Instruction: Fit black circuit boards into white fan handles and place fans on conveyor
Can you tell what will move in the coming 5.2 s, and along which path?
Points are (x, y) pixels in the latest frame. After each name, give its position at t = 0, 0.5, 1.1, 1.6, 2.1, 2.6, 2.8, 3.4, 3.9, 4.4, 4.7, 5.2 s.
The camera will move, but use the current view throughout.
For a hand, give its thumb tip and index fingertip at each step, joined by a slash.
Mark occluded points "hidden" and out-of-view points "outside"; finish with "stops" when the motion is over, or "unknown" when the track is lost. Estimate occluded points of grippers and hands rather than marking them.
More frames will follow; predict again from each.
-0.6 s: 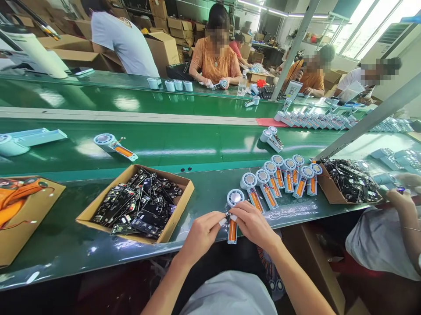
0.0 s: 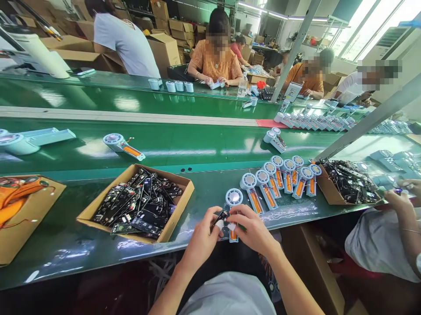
black circuit board: (220, 218) (217, 220) (217, 221) (217, 221) (219, 223) (216, 222) (214, 224) (218, 220) (217, 224) (219, 225) (219, 222) (247, 231)
left hand: (219, 222)/(223, 211) (212, 228)/(229, 214) (218, 224)/(223, 217) (218, 223)/(223, 215) (220, 225)/(225, 216) (219, 223)/(228, 217) (213, 226)/(222, 210) (211, 230)/(226, 216) (217, 226)/(224, 217) (219, 227)/(227, 216) (219, 223)/(228, 218) (230, 223)/(228, 215)
right hand: (234, 223)/(224, 223) (233, 213)/(229, 213) (234, 216)/(227, 215) (232, 215)/(223, 217) (232, 216)/(227, 218) (229, 214)/(224, 216) (242, 216)/(232, 209) (229, 216)/(228, 216) (231, 218)/(225, 220) (231, 215)/(225, 218) (229, 215)/(223, 217) (234, 217)/(235, 217)

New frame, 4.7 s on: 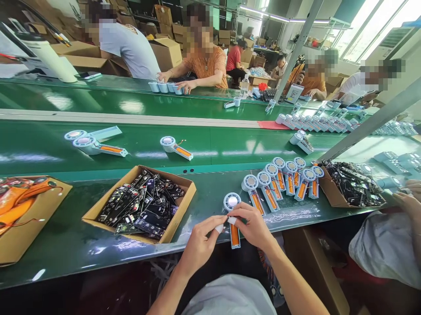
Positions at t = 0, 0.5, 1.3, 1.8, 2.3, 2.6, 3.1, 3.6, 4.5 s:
white handheld fan with orange battery: (234, 216) (232, 216) (223, 215) (226, 220) (231, 219) (228, 214) (222, 205) (226, 199) (224, 194)
black circuit board: (221, 223) (248, 232) (249, 216) (234, 232) (240, 238) (238, 228) (225, 214) (229, 205) (211, 202)
left hand: (221, 224)/(230, 219) (231, 224)/(229, 216) (226, 214)/(225, 211) (228, 219)/(228, 214) (231, 221)/(230, 214) (227, 219)/(227, 211) (225, 211)/(227, 207) (171, 193)/(180, 193) (251, 223)/(246, 214)
right hand: (230, 216)/(225, 218) (236, 219)/(237, 219) (245, 213)/(242, 211) (230, 231)/(239, 247) (238, 226)/(237, 241) (238, 237)/(235, 218) (232, 229)/(227, 205) (233, 218)/(231, 200) (256, 199)/(248, 200)

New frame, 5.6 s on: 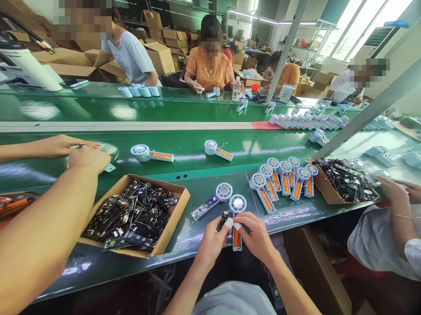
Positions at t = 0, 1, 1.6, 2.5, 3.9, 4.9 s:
left hand: (234, 217)/(230, 228) (224, 226)/(228, 236) (222, 228)/(225, 239) (216, 233)/(231, 218) (225, 225)/(225, 222) (225, 228)/(229, 220)

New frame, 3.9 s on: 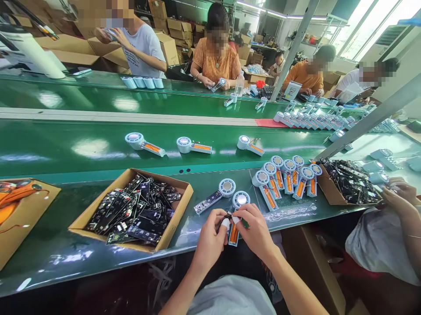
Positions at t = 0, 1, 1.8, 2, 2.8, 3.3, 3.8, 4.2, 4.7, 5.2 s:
black circuit board: (222, 221) (224, 221) (220, 223) (220, 223) (219, 223) (226, 221) (221, 225) (220, 223) (249, 236) (254, 239)
left hand: (229, 220)/(228, 217) (228, 224)/(232, 215) (222, 223)/(230, 211) (219, 229)/(233, 213) (221, 224)/(222, 217) (222, 227)/(229, 219) (224, 224)/(230, 219) (225, 223)/(231, 218) (228, 222)/(237, 222) (243, 221)/(240, 216)
right hand: (237, 216)/(231, 217) (239, 216)/(232, 218) (247, 215)/(241, 210) (248, 225)/(243, 217) (232, 218)/(227, 218) (237, 217)/(228, 217) (238, 214)/(231, 216) (235, 214)/(229, 213) (237, 216)/(233, 214) (246, 228)/(246, 219)

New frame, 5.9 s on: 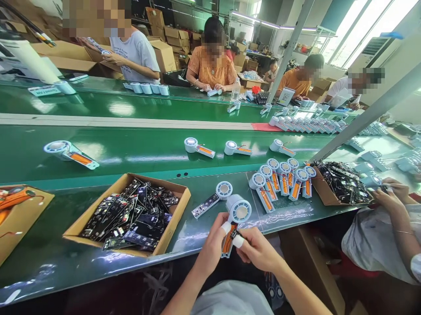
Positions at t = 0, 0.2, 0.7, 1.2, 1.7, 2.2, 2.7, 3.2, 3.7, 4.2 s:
white handheld fan with orange battery: (213, 199) (213, 199) (213, 199) (213, 199) (218, 197) (218, 173) (196, 128) (212, 140) stops
black circuit board: (206, 206) (206, 206) (206, 206) (206, 206) (204, 186) (202, 162) (199, 133) (216, 145) stops
white handheld fan with orange battery: (234, 221) (236, 219) (234, 217) (235, 214) (246, 202) (207, 179) (187, 128) (208, 145) stops
black circuit board: (237, 238) (242, 241) (239, 232) (235, 223) (248, 210) (224, 178) (192, 134) (214, 149) stops
white handheld fan with orange battery: (198, 147) (198, 147) (198, 147) (198, 147) (198, 147) (198, 147) (198, 147) (198, 147) (215, 144) (227, 206)
white handheld fan with orange battery: (237, 149) (237, 149) (237, 149) (237, 149) (237, 149) (237, 149) (237, 149) (245, 139) (227, 142) (240, 189)
left hand: (229, 223)/(235, 221) (236, 232)/(236, 217) (229, 223)/(233, 218) (233, 221)/(232, 209) (212, 203)/(217, 202) (205, 208)/(212, 202) (204, 212)/(211, 209) (215, 211)/(220, 210) (214, 214)/(222, 211) (126, 202)/(129, 207)
right hand: (233, 237)/(243, 257) (241, 226)/(246, 250) (240, 239)/(237, 225) (240, 241)/(236, 212) (249, 224)/(241, 208) (212, 190)/(216, 187) (203, 142)/(206, 137) (245, 150)/(246, 147) (224, 150)/(228, 147) (233, 204)/(241, 187)

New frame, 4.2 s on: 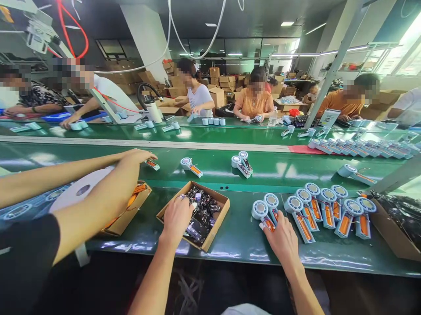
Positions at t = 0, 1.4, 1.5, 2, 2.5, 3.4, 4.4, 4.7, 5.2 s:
white handheld fan with orange battery: (264, 215) (263, 222) (261, 225) (257, 226) (258, 222) (259, 228) (260, 228) (260, 227) (256, 227)
black circuit board: hidden (251, 248) (250, 244) (245, 244) (245, 241) (245, 245) (248, 240) (248, 240) (241, 240)
left hand: (188, 203)/(189, 207) (254, 258)/(257, 248) (252, 255)/(252, 246) (256, 243)/(251, 250) (254, 240)/(255, 247) (249, 243)/(247, 257) (245, 243)/(249, 253) (247, 241)/(248, 254) (240, 242)/(244, 232)
right hand: (266, 224)/(274, 208) (272, 241)/(261, 240) (269, 240)/(259, 240) (263, 233)/(257, 237) (265, 252)/(250, 238) (258, 244)/(250, 243) (258, 240)/(250, 238) (257, 238)/(249, 240) (268, 245)/(257, 241)

